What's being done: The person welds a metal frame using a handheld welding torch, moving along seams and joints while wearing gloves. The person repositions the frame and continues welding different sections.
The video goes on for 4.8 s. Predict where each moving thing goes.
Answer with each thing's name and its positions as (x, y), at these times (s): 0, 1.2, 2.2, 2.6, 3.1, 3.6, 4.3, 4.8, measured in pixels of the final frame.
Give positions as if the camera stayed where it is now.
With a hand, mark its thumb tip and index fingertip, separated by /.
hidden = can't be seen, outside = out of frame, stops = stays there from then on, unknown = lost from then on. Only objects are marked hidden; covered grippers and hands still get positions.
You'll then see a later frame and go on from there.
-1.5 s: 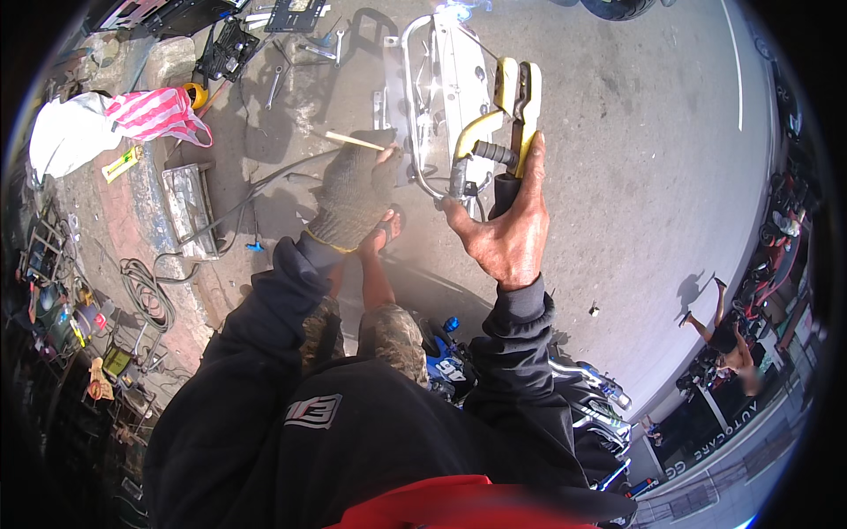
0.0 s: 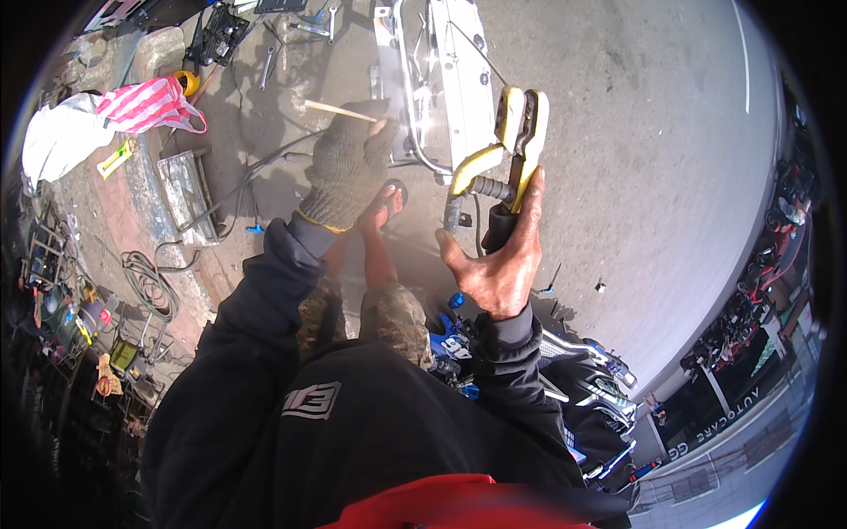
yellow electrode holder: (512, 161) (512, 156) (511, 155) (513, 156) (512, 154) (511, 153) (504, 213) (499, 201)
loose welding rod: (341, 111) (344, 112) (342, 112) (342, 113) (341, 112) (340, 110) (337, 89) (335, 89)
right hand: (452, 234)/(545, 171) (455, 229)/(546, 163) (458, 229)/(549, 163) (461, 227)/(548, 162) (458, 226)/(547, 161) (458, 226)/(547, 160) (443, 279)/(535, 224) (440, 266)/(530, 212)

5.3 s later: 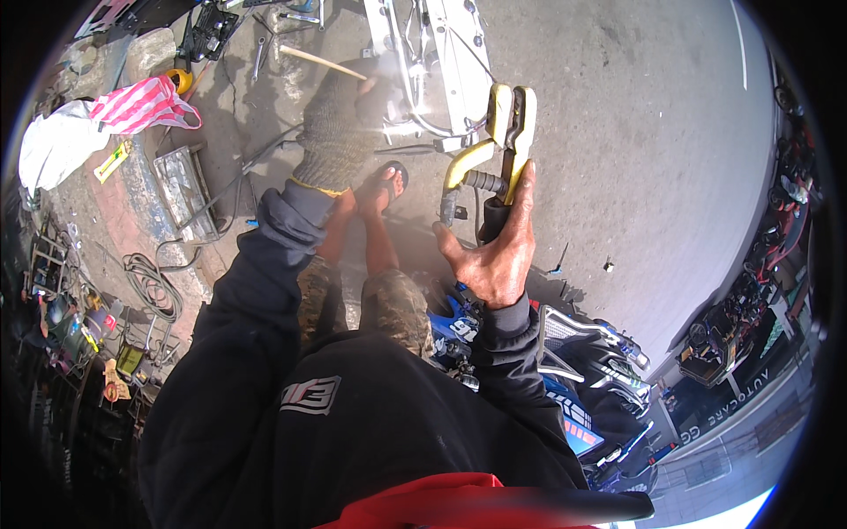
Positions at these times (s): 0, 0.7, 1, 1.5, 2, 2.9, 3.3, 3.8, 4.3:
yellow electrode holder: (502, 155) (502, 152) (502, 150) (502, 150) (502, 150) (502, 152) (503, 149) (504, 148) (512, 191)
right hand: (448, 227)/(537, 163) (448, 225)/(537, 162) (448, 224)/(535, 160) (447, 224)/(534, 160) (447, 223)/(533, 160) (447, 225)/(534, 162) (450, 222)/(534, 158) (450, 219)/(536, 156) (454, 258)/(539, 203)

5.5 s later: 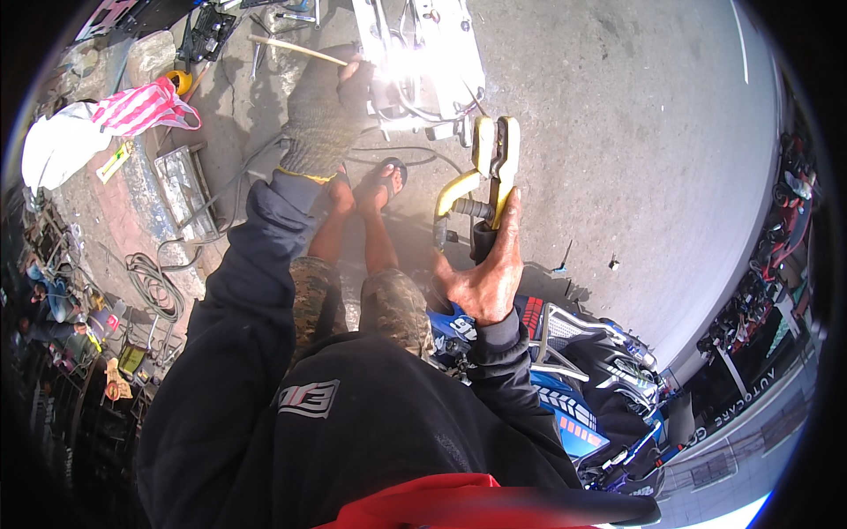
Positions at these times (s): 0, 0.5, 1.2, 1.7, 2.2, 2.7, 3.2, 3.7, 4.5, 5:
yellow electrode holder: (490, 181) (491, 182) (492, 180) (492, 179) (491, 177) (490, 175) (489, 174) (490, 174) (520, 181) (534, 159)
loose welding rod: (299, 49) (298, 51) (297, 49) (295, 49) (295, 49) (294, 49) (294, 48) (296, 47) (304, 45) (283, 55)
left hand: (359, 79)/(359, 56) (359, 76)/(356, 56) (363, 74)/(354, 54) (354, 78)/(356, 52) (356, 80)/(355, 50) (356, 82)/(356, 50) (351, 79)/(352, 48) (349, 79)/(345, 50) (361, 76)/(359, 55) (341, 85)/(336, 57)
right hand: (440, 247)/(522, 188) (441, 249)/(523, 190) (441, 247)/(521, 188) (443, 247)/(521, 187) (443, 247)/(518, 185) (442, 245)/(519, 183) (442, 243)/(518, 181) (443, 243)/(517, 182) (448, 247)/(532, 194) (479, 222)/(541, 165)

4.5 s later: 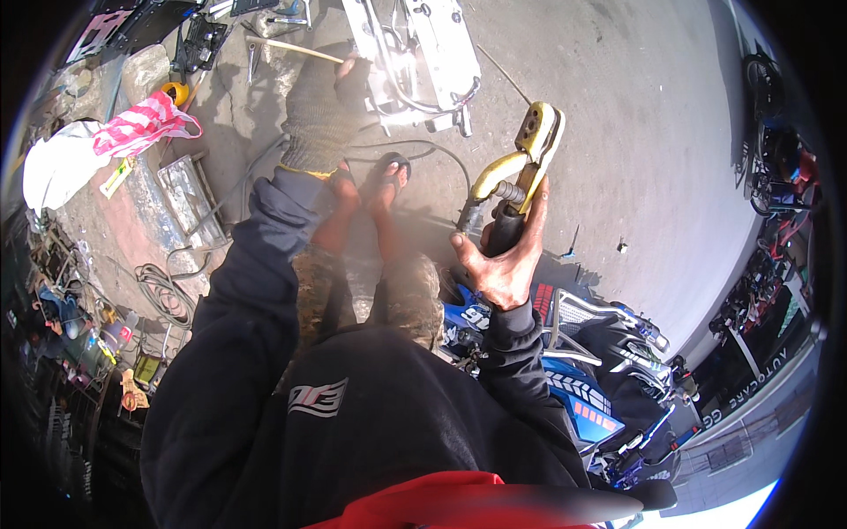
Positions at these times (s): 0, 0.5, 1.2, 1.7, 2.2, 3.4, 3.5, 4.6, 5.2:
yellow electrode holder: (521, 169) (534, 147) (521, 143) (541, 132) (547, 123) (535, 127) (536, 128) (517, 131) (516, 130)
loose welding rod: (298, 49) (278, 61) (244, 80) (251, 80) (249, 80) (253, 81) (254, 81) (244, 86) (247, 84)
left hand: (357, 75)/(353, 55) (338, 86)/(331, 59) (331, 73)/(314, 72) (335, 72)/(317, 77) (327, 76)/(307, 73) (331, 75)/(315, 82) (331, 75)/(316, 81) (325, 78)/(303, 72) (323, 80)/(301, 72)
right hand: (454, 238)/(535, 182) (484, 212)/(542, 152) (494, 216)/(534, 146) (535, 191)/(535, 135) (532, 200)/(550, 130) (521, 198)/(537, 131) (523, 197)/(537, 130) (494, 207)/(529, 137) (493, 204)/(533, 132)

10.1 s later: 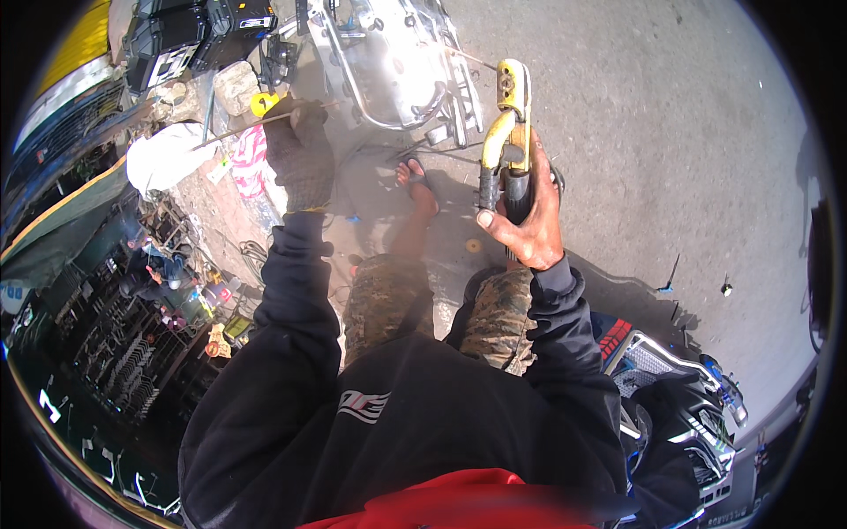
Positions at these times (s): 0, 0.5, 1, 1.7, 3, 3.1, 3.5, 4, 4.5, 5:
yellow electrode holder: (511, 130) (500, 129) (503, 128) (506, 129) (498, 128) (496, 128) (495, 126) (439, 137) (366, 66) (376, 25)
loose welding rod: (250, 126) (249, 126) (244, 128) (248, 127) (244, 131) (244, 131) (243, 134) (290, 108) (313, 89) (323, 68)
chrome metal rack frame: (396, 65) (396, 65) (396, 65) (396, 65) (396, 65) (396, 65) (396, 65) (396, 65) (382, 37) (385, 23)
left hand: (309, 108)/(294, 103) (309, 110)/(293, 104) (313, 110)/(301, 105) (316, 109)/(306, 106) (312, 109)/(302, 107) (312, 109)/(301, 107) (303, 110)/(302, 107) (333, 115)/(329, 98) (348, 101)/(340, 82) (349, 89)/(345, 73)
right hand: (478, 216)/(527, 131) (471, 216)/(523, 131) (471, 214)/(529, 130) (473, 215)/(530, 130) (470, 216)/(518, 132) (468, 214)/(518, 130) (469, 213)/(525, 127) (385, 231)/(476, 142) (370, 158)/(410, 89) (401, 104)/(412, 43)

